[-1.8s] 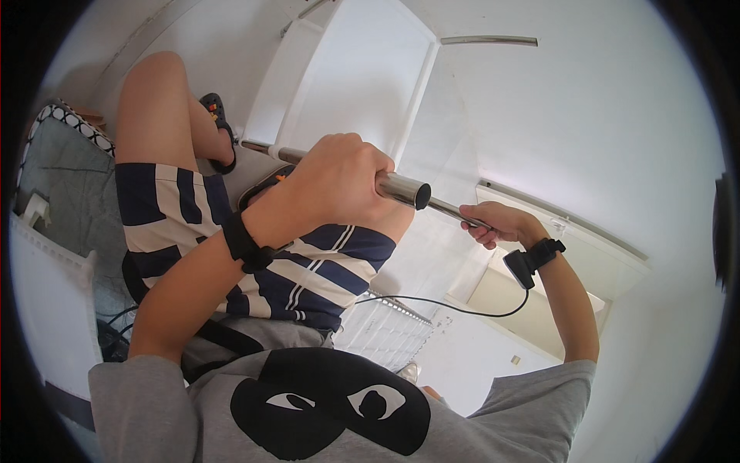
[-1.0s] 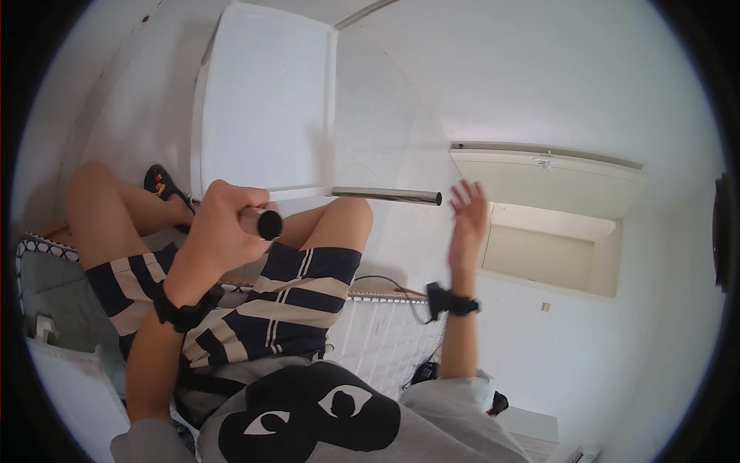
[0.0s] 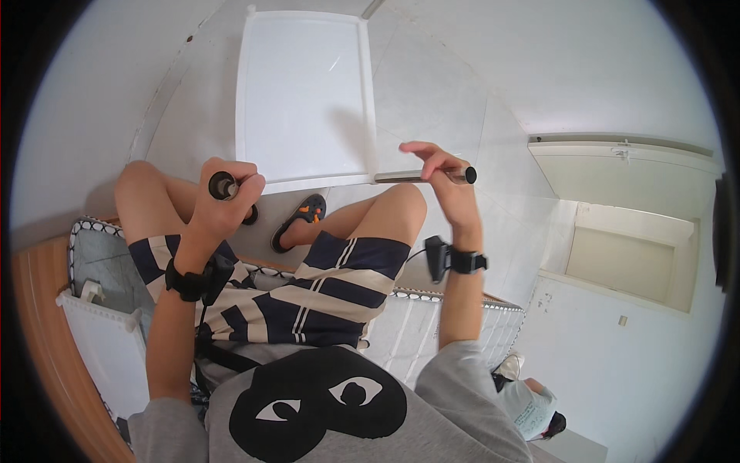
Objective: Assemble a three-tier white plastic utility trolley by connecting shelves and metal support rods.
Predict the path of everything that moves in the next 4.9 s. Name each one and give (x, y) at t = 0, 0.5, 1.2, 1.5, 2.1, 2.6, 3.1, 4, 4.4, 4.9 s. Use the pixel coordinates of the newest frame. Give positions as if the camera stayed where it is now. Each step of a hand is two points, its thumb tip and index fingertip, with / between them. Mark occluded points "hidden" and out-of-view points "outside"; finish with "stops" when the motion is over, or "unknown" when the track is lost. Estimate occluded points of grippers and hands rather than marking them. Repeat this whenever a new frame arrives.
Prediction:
white plastic trolley frame: (305, 100) (300, 100) (296, 98) (306, 97) (298, 100) (331, 93) (352, 109) (347, 117) stops
chrome support rod: (428, 176) (426, 173) (425, 165) (433, 163) (436, 162) (447, 157) stops
chrome support rod: (229, 186) (231, 182) (231, 172) (238, 175) (229, 174) (253, 167) (236, 165) (237, 177) (255, 193) (253, 178)
left hand: (259, 176)/(236, 194) (261, 176)/(240, 191) (261, 168)/(240, 183) (266, 171)/(243, 186) (259, 170)/(236, 185) (285, 172)/(273, 179) (269, 170)/(254, 188) (261, 178)/(259, 176) (287, 215)/(284, 212) (288, 181)/(265, 200)
right hand: (429, 169)/(429, 173) (413, 158)/(411, 162) (387, 166)/(397, 174) (410, 145)/(400, 159) (395, 157)/(398, 173) (441, 198)/(455, 156) (270, 198)/(281, 161) (262, 175)/(257, 143) (270, 194)/(255, 153) (273, 191)/(254, 151)

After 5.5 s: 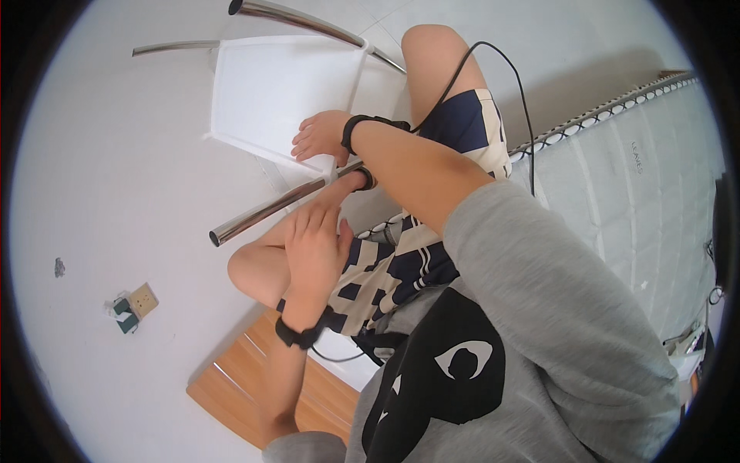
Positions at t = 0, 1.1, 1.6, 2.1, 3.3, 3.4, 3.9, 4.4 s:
white plastic trolley frame: (287, 98) (287, 94) (290, 91) (276, 86) (241, 111) (241, 111) (241, 111) (250, 110)
chrome support rod: (296, 20) (296, 20) (296, 20) (296, 20) (296, 20) (296, 20) (285, 119) (296, 111)
chrome support rod: (268, 210) (292, 199) (292, 203) (289, 180) (169, 233) stops
left hand: (342, 221)/(331, 205) (339, 179)/(336, 178) (339, 184)/(338, 183) (340, 165)/(335, 165) (324, 194)/(313, 176) (337, 199)/(327, 181) (328, 149)/(295, 129) (346, 129)/(327, 97)
right hand: (343, 160)/(301, 159) (352, 149)/(311, 152) (354, 147)/(312, 150) (336, 133)/(332, 124) (381, 197)/(388, 188) (402, 175)/(407, 165) (252, 149)/(256, 136) (265, 150)/(286, 148)

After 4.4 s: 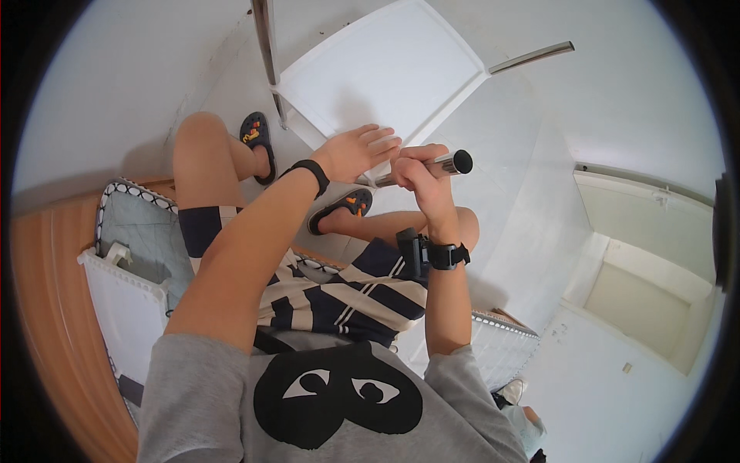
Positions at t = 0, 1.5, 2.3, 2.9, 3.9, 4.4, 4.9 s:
chrome support rod: (425, 170) (425, 173) (429, 192) (430, 182) (459, 203) (417, 261) (112, 320)
left hand: (364, 171)/(396, 150) (364, 171)/(397, 150) (365, 170)/(399, 151) (365, 169)/(397, 149) (359, 167)/(396, 145) (334, 286)/(341, 251) (133, 349)/(126, 342)
right hand: (401, 162)/(408, 184) (399, 170)/(401, 182) (413, 164)/(411, 188) (406, 187)/(419, 183) (506, 190)/(488, 204) (509, 237)/(481, 247) (402, 202)/(383, 192)

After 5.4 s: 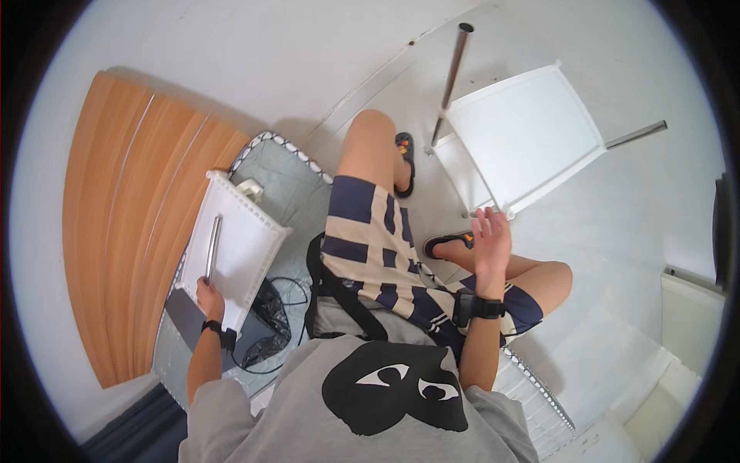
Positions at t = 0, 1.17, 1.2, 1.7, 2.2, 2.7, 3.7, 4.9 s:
white plastic trolley frame: (523, 137) (552, 170) (553, 169) (563, 168) (548, 161) (536, 156) (527, 167) (533, 172)
chrome support rod: (213, 250) (219, 267) (220, 264) (221, 261) (202, 248) stops
chrome support rod: (454, 66) (454, 66) (454, 66) (526, 165) (517, 193) (510, 215) (517, 245) (519, 226)
left hand: (211, 284)/(204, 278) (233, 265)/(217, 247) (233, 265)/(217, 246) (226, 265)/(211, 251) (201, 249)/(193, 239) (403, 235)/(410, 215) (536, 130)/(526, 124) (502, 236)/(493, 247)
right hand: (503, 216)/(498, 210) (548, 254)/(543, 251) (546, 253)/(541, 250) (522, 160)/(535, 146) (514, 166)/(509, 193) (485, 218)/(508, 227) (513, 247)/(521, 242) (558, 271)/(570, 308)

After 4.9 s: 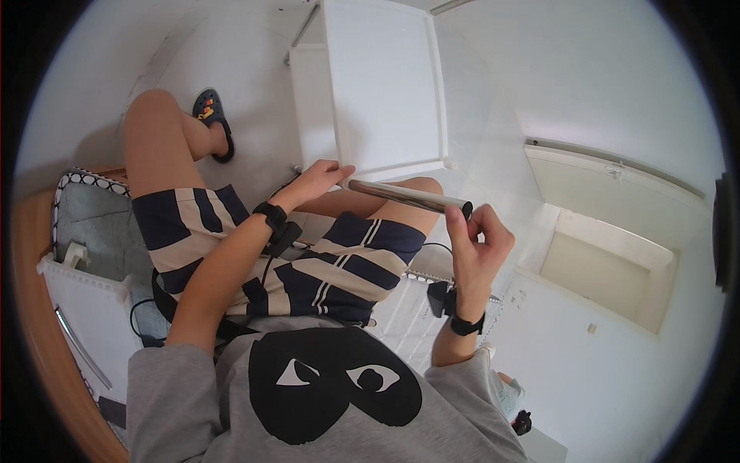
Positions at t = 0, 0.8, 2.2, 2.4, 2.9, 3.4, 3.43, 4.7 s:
chrome support rod: (409, 197) (412, 199) (419, 192) (397, 217) (419, 194) (407, 199) (408, 198) (405, 205)
right hand: (447, 204)/(473, 237) (441, 198)/(468, 229) (448, 195)/(483, 210) (418, 229)/(454, 238) (451, 188)/(482, 213) (439, 190)/(457, 228) (438, 189)/(455, 228) (449, 232)/(478, 231)

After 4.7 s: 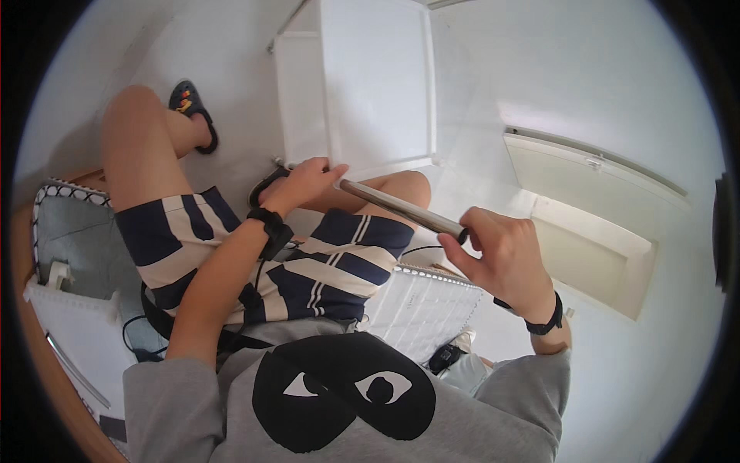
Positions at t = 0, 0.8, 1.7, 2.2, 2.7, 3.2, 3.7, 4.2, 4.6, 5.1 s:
white plastic trolley frame: (370, 87) (351, 83) (355, 82) (366, 79) (366, 86) (359, 80) (382, 69) (374, 77) (366, 66) (367, 60)
chrome support rod: (402, 208) (402, 209) (406, 208) (411, 213) (411, 202) (401, 197) (344, 167) (287, 135) (269, 99) (292, 90)
left hand: (346, 169)/(334, 172) (358, 166)/(346, 173) (358, 168)/(347, 177) (349, 185)/(341, 172) (340, 177)/(350, 163) (331, 173)/(332, 158) (362, 191)/(360, 182) (320, 155)/(308, 166) (308, 119)/(289, 134) (323, 117)/(308, 114)
right hand: (449, 239)/(477, 238) (433, 222)/(441, 242) (420, 191)/(396, 232) (368, 189)/(376, 174) (365, 167)/(358, 189) (342, 186)/(348, 192) (321, 160)/(323, 122) (301, 157)/(301, 113) (287, 139)/(289, 95) (277, 135)/(279, 87)

